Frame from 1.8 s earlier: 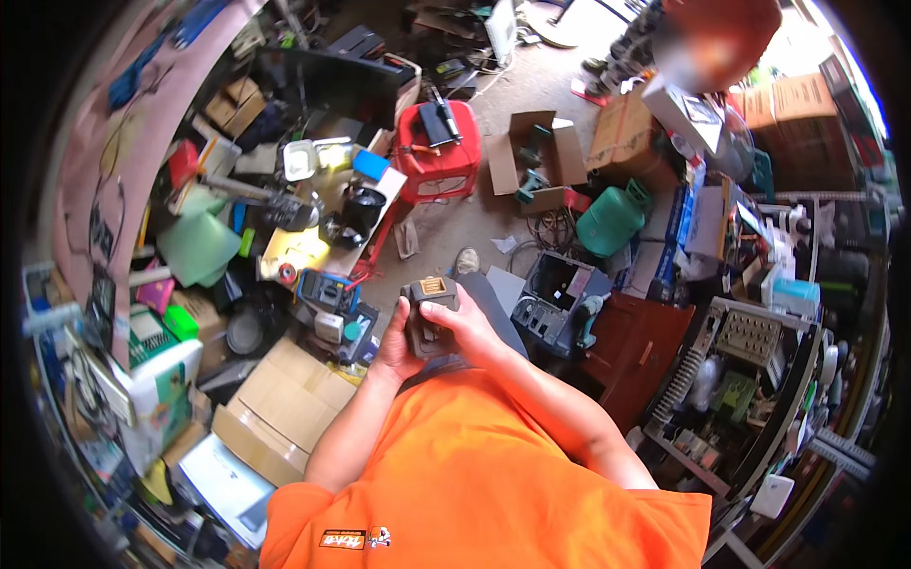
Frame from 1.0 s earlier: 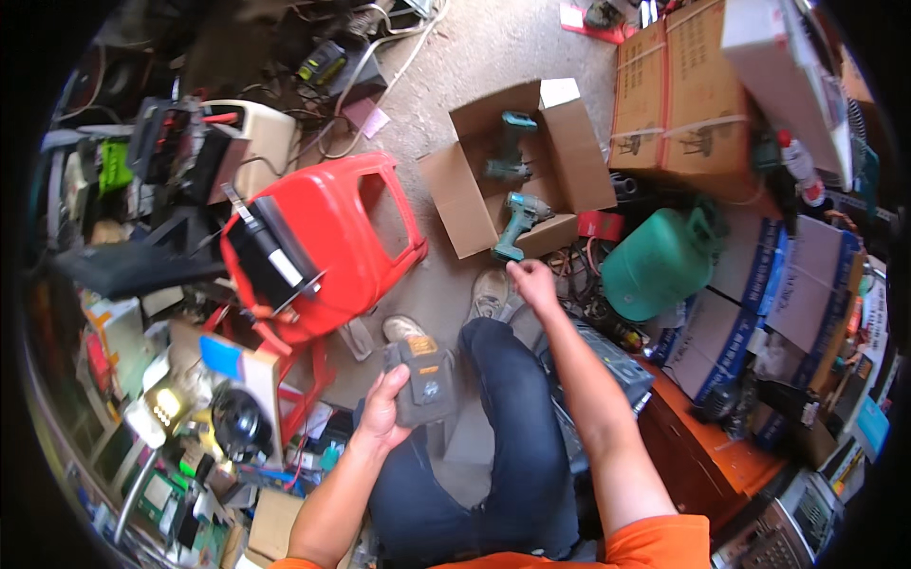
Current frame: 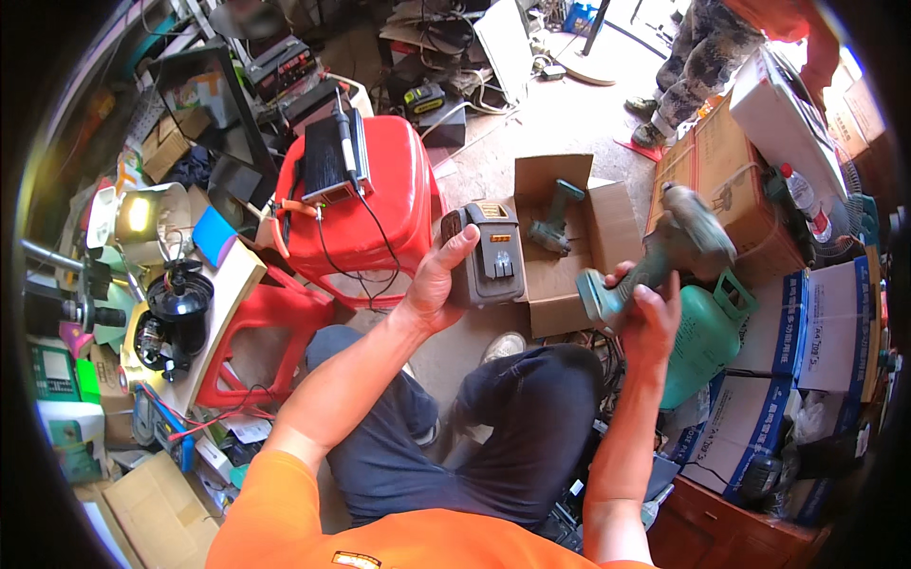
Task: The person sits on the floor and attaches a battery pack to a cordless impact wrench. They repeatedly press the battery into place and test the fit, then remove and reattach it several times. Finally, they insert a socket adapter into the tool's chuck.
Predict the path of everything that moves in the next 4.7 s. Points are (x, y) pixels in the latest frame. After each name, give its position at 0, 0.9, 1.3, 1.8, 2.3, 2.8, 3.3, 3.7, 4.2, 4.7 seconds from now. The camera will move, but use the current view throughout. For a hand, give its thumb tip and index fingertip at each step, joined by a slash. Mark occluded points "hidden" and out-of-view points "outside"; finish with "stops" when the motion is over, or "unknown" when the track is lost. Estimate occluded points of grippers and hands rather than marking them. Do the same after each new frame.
dark gray battery pack: (487, 256) (494, 277) (487, 298) (491, 328) (495, 324) (499, 330) stops
worn gray and teal impact wrench: (662, 256) (640, 290) (619, 311) (610, 303) (611, 310) (615, 311) (610, 315) (606, 312) stops
left hand: (468, 227)/(496, 220) (488, 269)/(488, 231) (482, 260)/(492, 240) (487, 281)/(501, 263) (491, 286)/(503, 262) (493, 294)/(505, 271) stops
right hand: (645, 280)/(647, 251) (623, 272)/(625, 243) (585, 306)/(587, 263) (580, 302)/(575, 261) (573, 327)/(569, 268) (592, 324)/(573, 271) (584, 327)/(562, 287) (566, 320)/(562, 270) (564, 316)/(558, 275) (555, 314)/(559, 264)

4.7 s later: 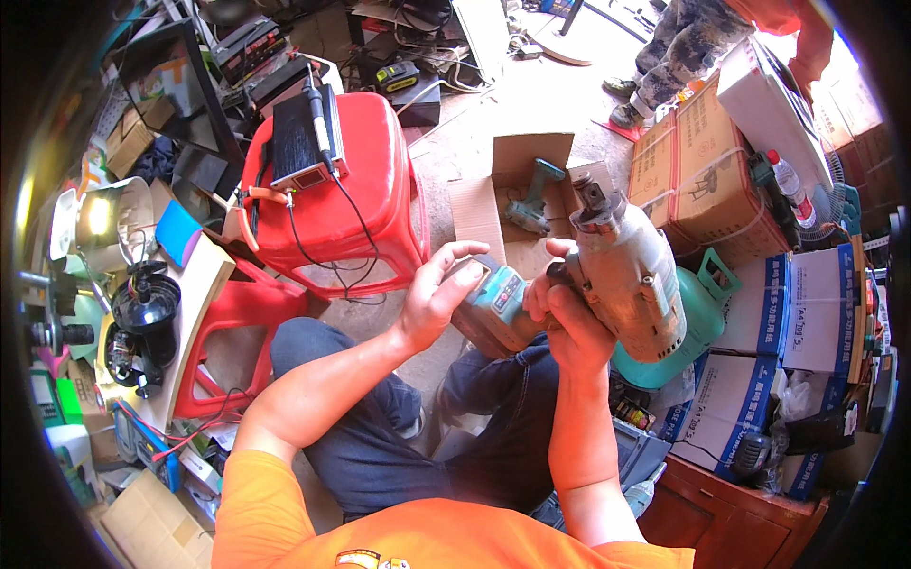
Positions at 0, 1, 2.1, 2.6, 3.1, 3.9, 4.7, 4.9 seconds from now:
worn gray and teal impact wrench: (598, 282) (597, 273) (604, 295) (594, 303) (598, 297) (597, 306) (595, 300) (590, 294)
left hand: (474, 269)/(486, 251) (476, 268)/(487, 252) (486, 276)/(491, 248) (494, 290)/(495, 253) stops
right hand: (549, 291)/(548, 236) (553, 274)/(580, 228) (565, 314)/(592, 246) (614, 296)/(576, 259) (548, 302)/(570, 258) (602, 286)/(585, 275) (565, 303)/(557, 268) (563, 288)/(561, 255)

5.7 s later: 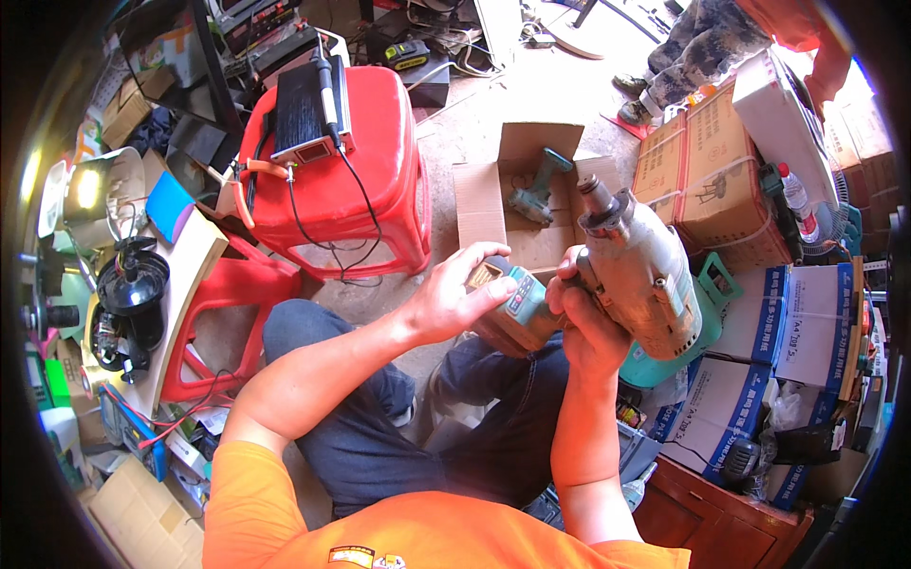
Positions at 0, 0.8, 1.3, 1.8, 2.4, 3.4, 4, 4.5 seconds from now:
dark gray battery pack: (497, 313) (491, 333) (490, 338) (489, 338) (491, 337) (413, 366) (436, 363) (445, 353)
worn gray and teal impact wrench: (609, 282) (608, 266) (607, 264) (606, 263) (607, 263) (545, 289) (579, 282) (579, 289)
left hand: (504, 287)/(505, 253) (503, 281)/(500, 266) (500, 281)/(497, 268) (501, 281)/(496, 270) (504, 281)/(498, 270) (416, 301)/(429, 288) (449, 333)/(445, 285) (447, 321)/(445, 287)
right hand: (566, 293)/(576, 258) (577, 262)/(584, 235) (577, 258)/(588, 225) (579, 256)/(588, 224) (579, 259)/(591, 225) (513, 284)/(497, 266) (564, 274)/(544, 266) (561, 281)/(540, 254)

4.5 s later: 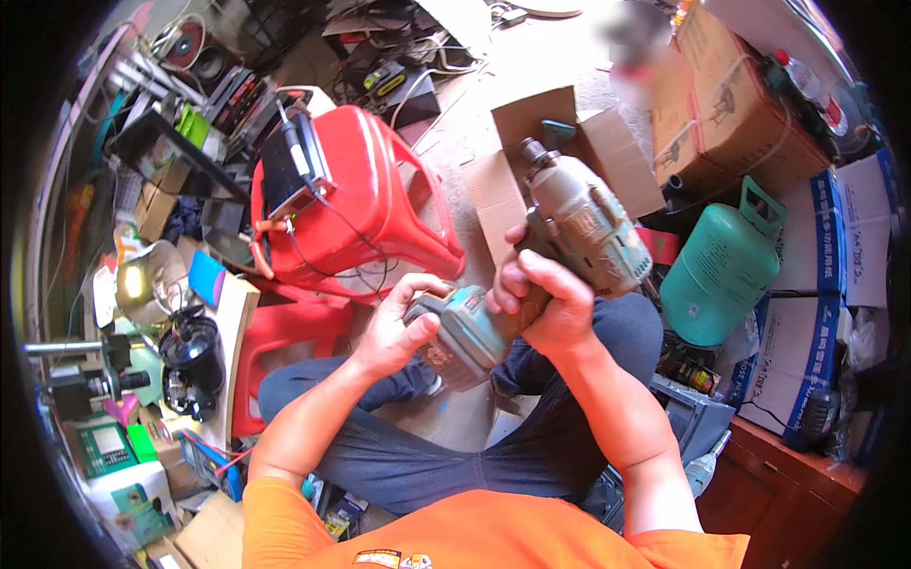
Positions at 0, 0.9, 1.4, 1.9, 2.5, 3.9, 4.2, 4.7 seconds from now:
dark gray battery pack: (447, 351) (442, 354) (448, 352) (448, 357) (453, 348) (464, 342) (451, 314) (447, 333)
worn gray and teal impact wrench: (558, 259) (567, 245) (574, 248) (577, 250) (587, 243) (583, 244) (578, 245) (571, 274)
left hand: (434, 321)/(441, 288) (432, 291)/(430, 286) (439, 294)/(434, 290) (440, 292)/(438, 290) (447, 283)/(444, 281) (471, 360)/(454, 292) (475, 357)/(447, 273) (443, 332)/(471, 295)
right hand: (532, 255)/(508, 233) (523, 239)/(514, 211) (533, 243)/(520, 217) (540, 239)/(528, 214) (548, 237)/(534, 207) (583, 238)/(529, 221) (540, 248)/(526, 229) (531, 319)/(521, 274)

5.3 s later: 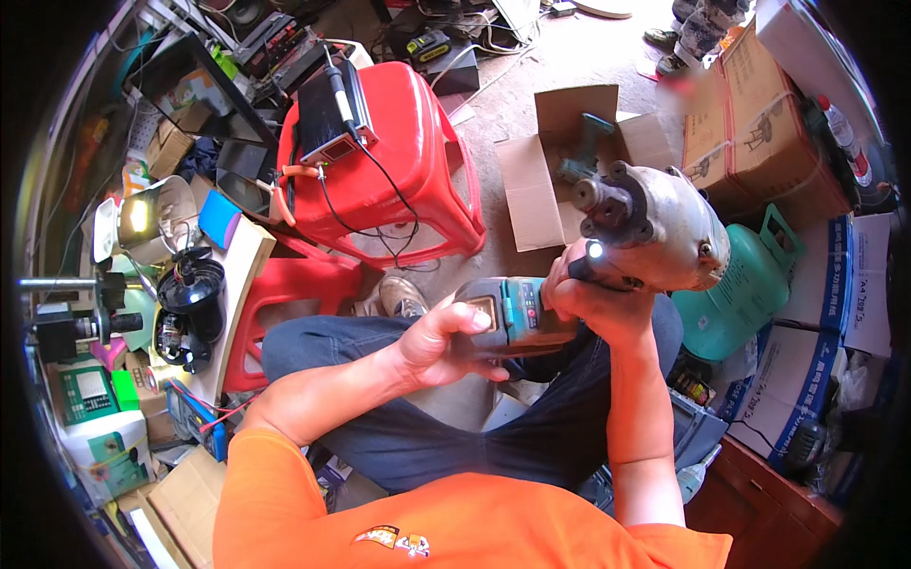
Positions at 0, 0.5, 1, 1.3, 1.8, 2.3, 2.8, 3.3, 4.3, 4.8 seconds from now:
dark gray battery pack: (491, 319) (510, 344) (503, 351) (494, 349) (499, 357) (487, 320) (486, 300) (507, 296) (518, 341) (503, 276)
worn gray and teal impact wrench: (626, 253) (601, 226) (602, 224) (600, 224) (582, 224) (615, 223) (617, 215) (639, 220) (644, 229) (614, 233)
left hand: (481, 314)/(517, 293) (511, 375)/(519, 274) (506, 370)/(508, 291) (502, 361)/(503, 289) (494, 357)/(500, 294) (500, 319)/(485, 262) (489, 243)/(488, 233) (507, 234)/(510, 230) (531, 286)/(529, 243) (524, 279)/(492, 213)
right hand: (555, 287)/(571, 274) (557, 239)/(558, 236) (569, 227)/(560, 250) (560, 218)/(553, 249) (542, 231)/(542, 249) (594, 211)/(574, 213) (590, 198)/(587, 221) (615, 197)/(609, 220) (584, 233)/(597, 194) (545, 210)/(529, 211)

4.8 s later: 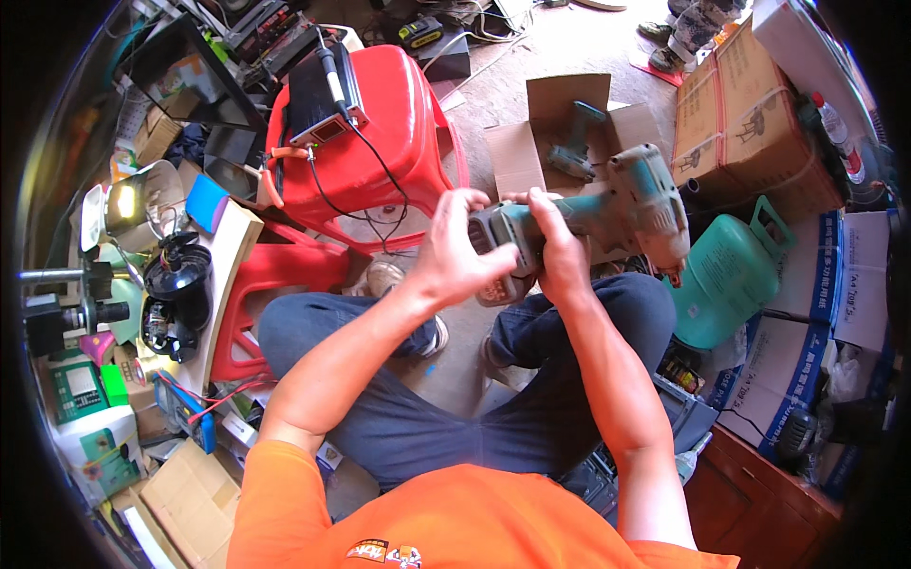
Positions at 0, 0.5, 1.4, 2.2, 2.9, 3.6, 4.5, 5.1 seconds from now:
dark gray battery pack: (494, 259) (506, 256) (521, 242) (518, 267) (554, 246) (513, 263) (484, 254) (472, 243)
worn gray and teal impact wrench: (605, 216) (639, 205) (649, 200) (644, 192) (607, 123) (575, 164) (551, 198) (551, 198)
left hand: (515, 261)/(483, 196) (536, 270)/(488, 185) (552, 254)/(508, 174) (544, 241)/(511, 190) (575, 211)/(579, 207) (538, 270)/(516, 207) (501, 257)/(474, 209) (485, 277)/(457, 204)
right hand: (536, 192)/(520, 194) (548, 188)/(536, 184) (566, 169)/(554, 173) (551, 172)/(547, 177) (552, 140)/(561, 159) (529, 185)/(530, 190) (572, 194)/(573, 196) (601, 176)/(601, 172)

